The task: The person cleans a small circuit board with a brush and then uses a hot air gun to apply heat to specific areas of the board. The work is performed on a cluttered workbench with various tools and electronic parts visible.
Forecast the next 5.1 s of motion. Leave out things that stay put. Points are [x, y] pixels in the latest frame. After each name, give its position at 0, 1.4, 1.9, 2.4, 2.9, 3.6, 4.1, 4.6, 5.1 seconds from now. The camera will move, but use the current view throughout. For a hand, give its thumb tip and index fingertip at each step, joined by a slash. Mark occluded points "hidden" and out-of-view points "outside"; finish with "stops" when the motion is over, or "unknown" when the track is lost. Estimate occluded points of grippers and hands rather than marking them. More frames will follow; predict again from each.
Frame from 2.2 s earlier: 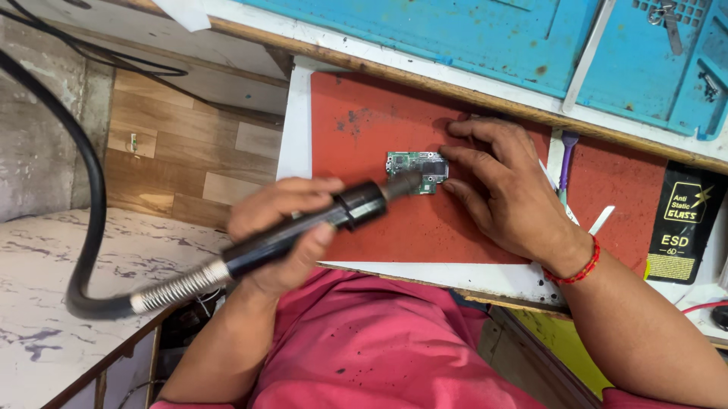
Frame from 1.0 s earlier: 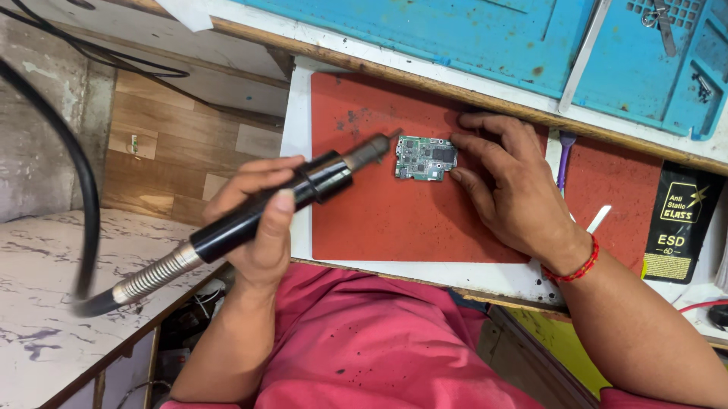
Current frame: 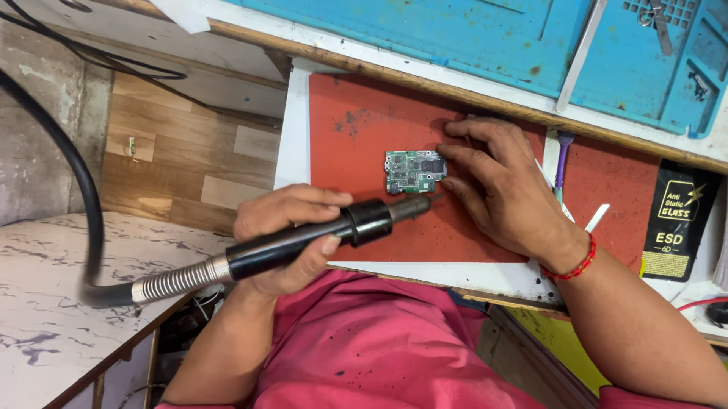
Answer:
black hot air gun: [292, 242] [295, 234] [278, 231] [285, 222] [283, 231] [265, 221] [272, 225] [285, 229] [289, 231]
left hand: [331, 230]/[326, 207] [332, 219]/[329, 194] [314, 210]/[309, 188] [329, 214]/[323, 190] [330, 228]/[327, 204] [306, 213]/[306, 190] [309, 211]/[306, 189] [322, 219]/[319, 196] [322, 216]/[320, 193]

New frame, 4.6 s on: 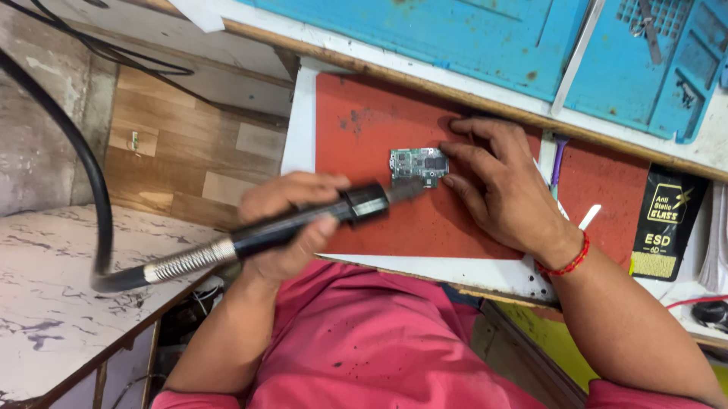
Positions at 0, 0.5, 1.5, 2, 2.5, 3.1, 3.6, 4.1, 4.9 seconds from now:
black hot air gun: [293, 224] [297, 225] [280, 211] [271, 204] [290, 220] [291, 223] [292, 220] [282, 221] [268, 208]
left hand: [330, 214]/[326, 193] [330, 211]/[328, 190] [316, 202]/[313, 181] [304, 195]/[302, 174] [331, 216]/[326, 197] [334, 215]/[329, 197] [336, 216]/[331, 195] [315, 201]/[312, 183] [302, 199]/[304, 181]

